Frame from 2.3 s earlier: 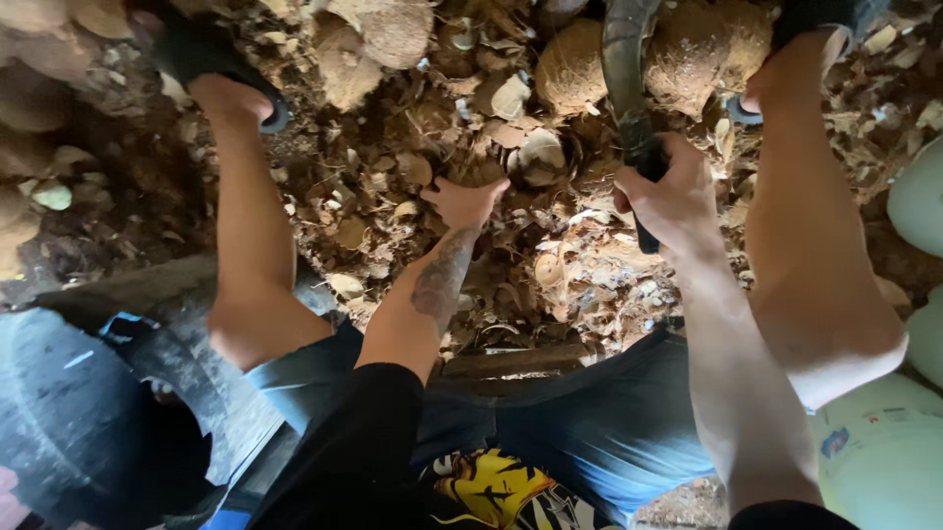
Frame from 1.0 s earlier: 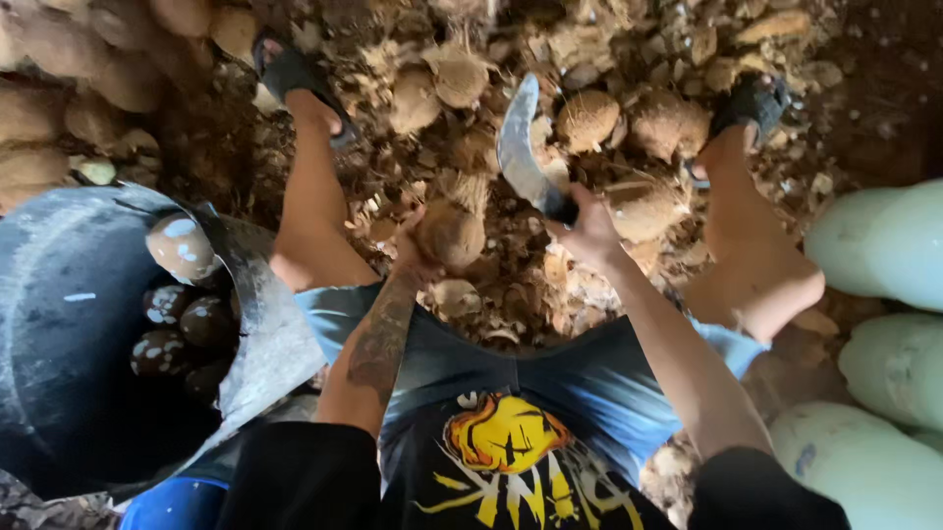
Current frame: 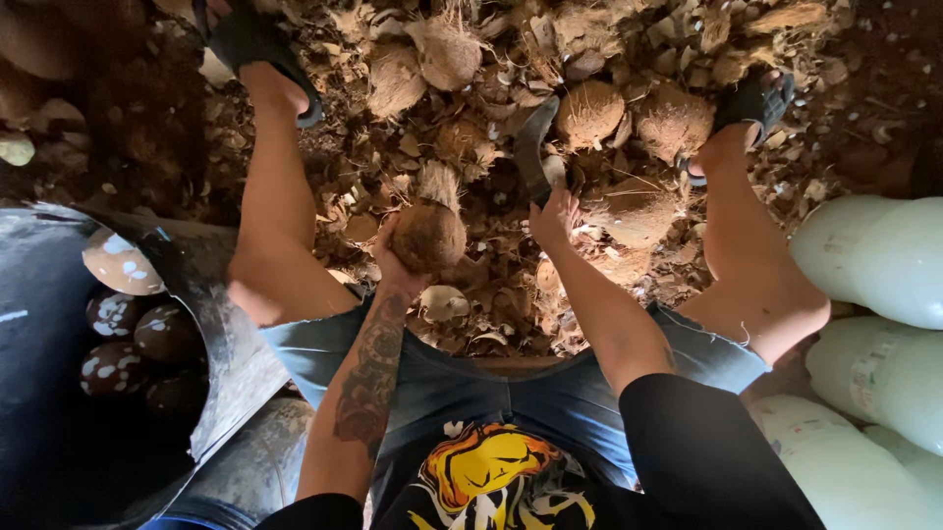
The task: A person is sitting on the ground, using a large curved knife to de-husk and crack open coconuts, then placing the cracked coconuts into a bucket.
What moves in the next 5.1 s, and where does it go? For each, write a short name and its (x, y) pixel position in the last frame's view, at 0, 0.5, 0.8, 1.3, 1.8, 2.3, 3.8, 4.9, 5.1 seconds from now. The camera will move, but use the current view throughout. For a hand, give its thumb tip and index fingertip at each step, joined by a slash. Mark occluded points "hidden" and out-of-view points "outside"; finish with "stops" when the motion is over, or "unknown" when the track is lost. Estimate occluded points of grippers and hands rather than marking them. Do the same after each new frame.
brown coconut: (429, 237) (455, 254) (467, 265) (470, 274) (480, 291) (485, 280) (456, 274) (468, 257) (472, 248)
tuft of coconut husk fibre: (436, 185) (473, 204) (472, 214) (460, 221) (499, 232) (599, 208) (493, 230) (564, 180) (553, 181)
left hand: (394, 218)/(422, 213) (423, 219)/(454, 214) (430, 226)/(461, 226) (448, 229)/(475, 233) (492, 277)/(503, 244) (468, 261)/(500, 250) (437, 252)/(469, 230) (448, 238)/(479, 225) (458, 231)/(476, 226)
right hand: (529, 205)/(557, 182) (484, 201)/(486, 196) (478, 210)/(482, 236) (483, 224)/(471, 250) (513, 199)/(510, 245) (626, 178)/(603, 177) (493, 258)/(487, 242) (564, 217)/(548, 195) (553, 204)/(565, 180)

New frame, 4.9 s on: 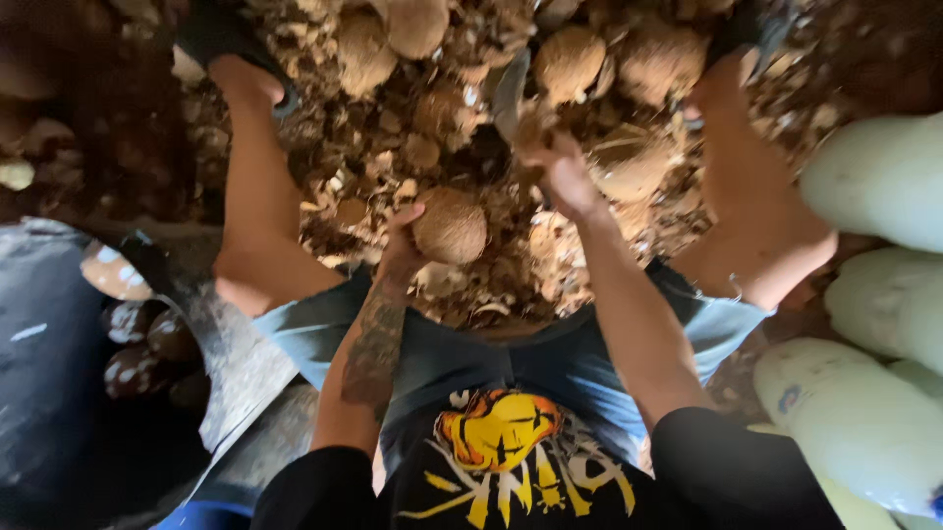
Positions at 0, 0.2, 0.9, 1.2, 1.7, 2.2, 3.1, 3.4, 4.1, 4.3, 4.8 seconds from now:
large curved knife: (510, 106) (510, 106) (510, 106) (510, 106) (510, 106) (510, 106) (510, 106) (510, 106) (510, 106) (510, 106) (510, 128)
brown coconut: (449, 227) (456, 218) (452, 209) (454, 208) (472, 189) (434, 200) (445, 202) (451, 200) (448, 207) (453, 210) (452, 216)
tuft of coconut husk fibre: (533, 132) (533, 138) outside hidden hidden hidden hidden hidden hidden hidden hidden
left hand: (424, 209)/(458, 193) (439, 202)/(460, 195) (428, 190)/(448, 187) (438, 184)/(447, 176) (404, 171)/(439, 156) (407, 181)/(438, 165) (416, 176)/(442, 173) (428, 179)/(446, 163) (423, 187)/(446, 175) (429, 189)/(450, 178) (423, 191)/(450, 188)
right hand: (537, 172)/(519, 152) (534, 162)/(546, 136) outside (508, 71)/(499, 63) (469, 197)/(482, 150) (446, 237)/(452, 184) (450, 181)/(457, 187) (463, 165)/(470, 152) outside outside (526, 192)/(537, 157)

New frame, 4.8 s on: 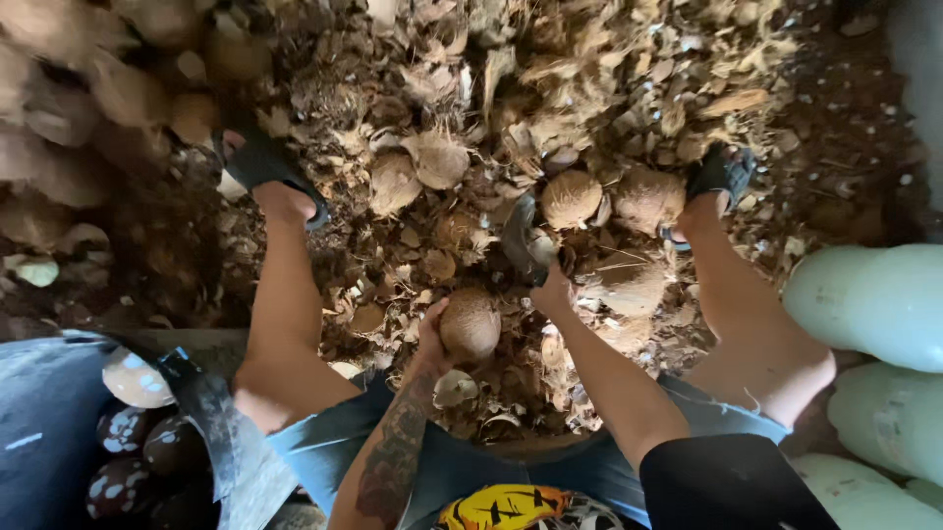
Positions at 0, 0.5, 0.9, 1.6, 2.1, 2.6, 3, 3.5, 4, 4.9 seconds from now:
large curved knife: (523, 247) (579, 323) (582, 381) (582, 417) (579, 455) (596, 461) (564, 398) (542, 382) (527, 362) (481, 395)
brown coconut: (470, 325) (451, 317) (444, 324) (442, 315) (441, 321) (441, 320) (435, 319) stops
left hand: (445, 302)/(467, 298) (407, 293)/(434, 279) (409, 305)/(437, 294) (407, 297)/(436, 282) (406, 302)/(432, 284) (403, 303)/(434, 286) stops
right hand: (537, 303)/(545, 271) (534, 338)/(541, 342) (525, 424)/(532, 423) (529, 405)/(530, 404) (524, 442)/(521, 447) (526, 441)/(527, 454) (533, 415)/(541, 434) (528, 400)/(539, 413) (533, 403)/(538, 415) (520, 414)/(526, 422)

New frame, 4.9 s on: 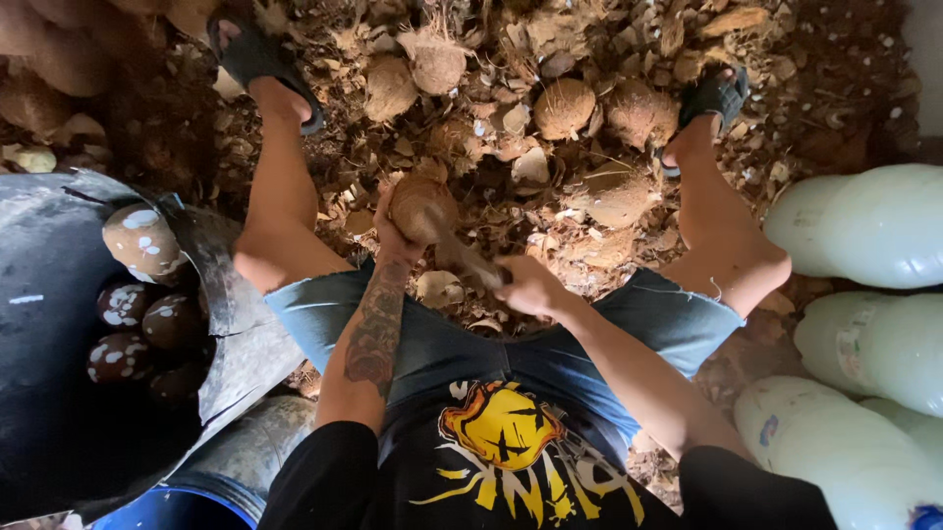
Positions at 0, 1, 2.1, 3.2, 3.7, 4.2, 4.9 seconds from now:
large curved knife: (461, 253) (481, 280) (465, 259) (467, 248) (486, 279) (526, 311) (498, 236)
right hand: (499, 289)/(504, 297) (490, 310)/(484, 287) (489, 296)/(490, 295) (494, 300)/(495, 301) (488, 305)/(491, 304) (496, 287)/(497, 300) (496, 297)/(496, 298)

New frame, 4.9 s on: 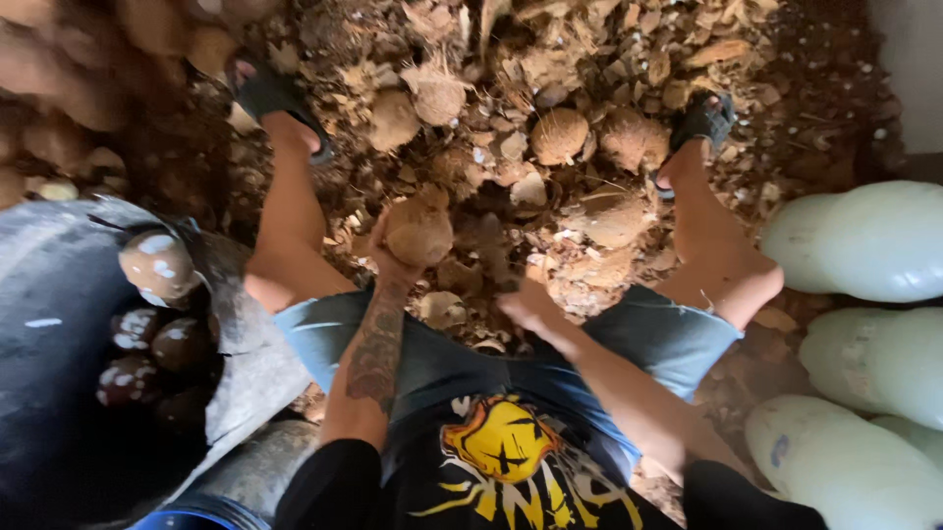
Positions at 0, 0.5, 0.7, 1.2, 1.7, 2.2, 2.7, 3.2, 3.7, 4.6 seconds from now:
large curved knife: (497, 258) (476, 256) (487, 247) (492, 241) (483, 241) (508, 255) (497, 255) (497, 264) (474, 255) (550, 285)
right hand: (496, 317)/(496, 319) (498, 321)/(496, 302) (504, 312)/(494, 297) (503, 311)/(505, 317) (500, 315)/(503, 297) (501, 308)/(506, 316) (494, 317)/(493, 316) (497, 318)/(498, 316) (490, 311)/(495, 318) (528, 290)/(525, 295)

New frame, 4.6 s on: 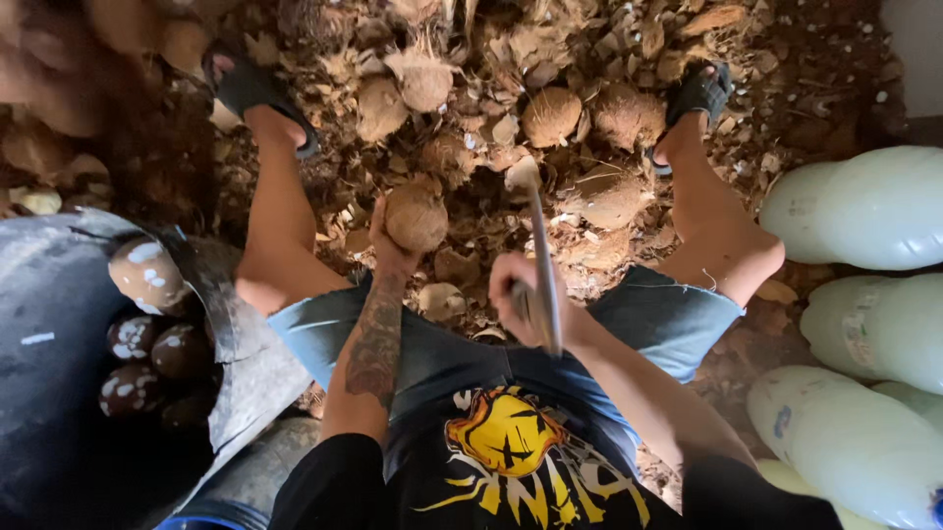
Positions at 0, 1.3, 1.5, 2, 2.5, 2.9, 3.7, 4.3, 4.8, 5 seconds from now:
large curved knife: (544, 272) (455, 261) (448, 295) (466, 245) (470, 238) (446, 267) (470, 251) (501, 264) (481, 240) (519, 334)
right hand: (521, 279)/(518, 284) (488, 314)/(488, 321) (478, 339)/(462, 314) (490, 316)/(491, 311) (490, 311)/(485, 307) (481, 315)/(475, 310) (490, 313)/(492, 311) (493, 306)/(497, 296) (493, 301)/(492, 295) (487, 304)/(487, 307)

